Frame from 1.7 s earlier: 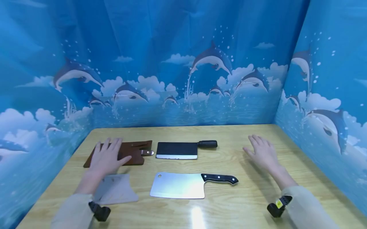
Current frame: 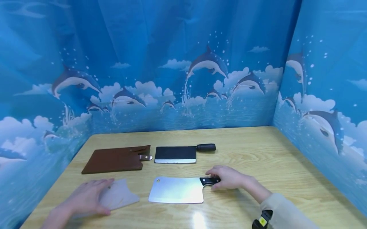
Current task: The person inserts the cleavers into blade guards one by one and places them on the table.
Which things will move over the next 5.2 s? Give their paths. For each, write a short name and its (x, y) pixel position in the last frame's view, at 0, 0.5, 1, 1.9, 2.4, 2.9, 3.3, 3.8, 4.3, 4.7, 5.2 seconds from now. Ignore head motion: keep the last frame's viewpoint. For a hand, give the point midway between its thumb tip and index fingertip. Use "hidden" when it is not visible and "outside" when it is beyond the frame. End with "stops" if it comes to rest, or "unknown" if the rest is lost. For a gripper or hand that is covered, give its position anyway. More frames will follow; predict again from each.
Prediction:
silver cleaver with black riveted handle: (188, 190) (188, 189) (190, 188) (197, 165) (196, 163) (198, 164) (199, 162) (201, 165) (201, 175) (202, 177) (204, 181)
translucent white plastic blade guard: (106, 197) (104, 196) (110, 187) (138, 174) (141, 176) (144, 176) (146, 174) (147, 175) (145, 177) (144, 180) (146, 182)
left hand: (112, 197) (109, 191) (114, 184) (142, 173) (148, 174) (150, 175) (152, 172) (153, 174) (151, 177) (150, 179) (153, 182)
right hand: (208, 182) (206, 183) (209, 181) (215, 164) (213, 162) (215, 162) (215, 162) (216, 164) (216, 170) (216, 171) (218, 172)

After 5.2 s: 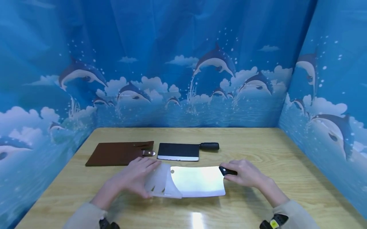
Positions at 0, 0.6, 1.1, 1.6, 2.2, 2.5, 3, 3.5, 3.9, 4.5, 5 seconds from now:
silver cleaver with black riveted handle: (206, 181) (206, 189) (209, 191) (209, 192) (197, 188) (190, 186) (184, 185) (185, 184) (183, 183) (181, 181) (178, 185)
translucent white plastic blade guard: (149, 179) (145, 185) (147, 187) (148, 188) (158, 186) (163, 185) (166, 184) (167, 184) (167, 183) (166, 183) (164, 187)
left hand: (156, 179) (159, 186) (160, 187) (161, 189) (171, 188) (175, 186) (177, 186) (178, 185) (173, 184) (171, 183) (169, 187)
right hand: (222, 172) (222, 180) (225, 183) (225, 183) (214, 181) (208, 179) (201, 180) (201, 178) (200, 176) (205, 176) (202, 179)

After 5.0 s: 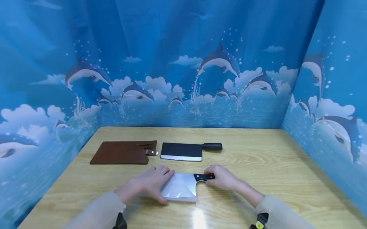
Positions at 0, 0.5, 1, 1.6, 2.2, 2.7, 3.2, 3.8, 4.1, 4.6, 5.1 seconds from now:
black-bladed cleaver: (188, 151) (188, 151) (188, 151) (188, 151) (188, 151) (188, 151) (188, 151) (189, 152) (189, 154) (190, 156) (195, 157)
brown leather blade sheath: (123, 152) (123, 152) (123, 152) (123, 152) (123, 153) (121, 158) (118, 162) (114, 165) (114, 163) (123, 161) (132, 159)
left hand: (172, 187) (171, 187) (152, 171) (135, 148) (139, 153) (138, 156) (137, 158) (133, 157) (134, 157) (141, 156) (151, 157)
right hand: (204, 180) (204, 181) (211, 168) (224, 142) (212, 142) (209, 145) (207, 146) (205, 149) (208, 153) (207, 156) (213, 157)

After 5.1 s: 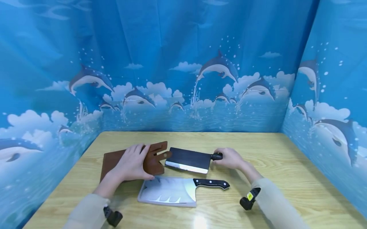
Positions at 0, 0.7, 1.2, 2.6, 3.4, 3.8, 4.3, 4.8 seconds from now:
black-bladed cleaver: (195, 160) (205, 159) (201, 164) (192, 165) (190, 164) (186, 165) (184, 164) (187, 164)
brown leather blade sheath: (134, 162) (140, 163) (144, 164) (153, 165) (150, 164) (153, 164) (157, 163) (160, 162)
right hand: (213, 159) (226, 159) (222, 160) (209, 161) (214, 158) (211, 157) (208, 157) (207, 156)

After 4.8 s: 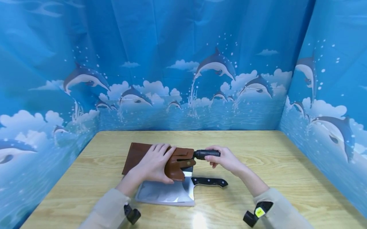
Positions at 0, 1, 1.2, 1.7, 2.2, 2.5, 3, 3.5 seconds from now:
black-bladed cleaver: (185, 163) (209, 156) (208, 155) (204, 156) (203, 153) (203, 151) (205, 145) (207, 145)
brown leather blade sheath: (158, 162) (164, 163) (165, 163) (163, 163) (162, 163) (162, 162) (167, 154) (170, 154)
left hand: (175, 164) (183, 165) (183, 165) (180, 165) (180, 165) (180, 163) (184, 155) (187, 154)
right hand: (205, 155) (204, 154) (202, 154) (202, 156) (199, 155) (199, 152) (202, 146) (204, 146)

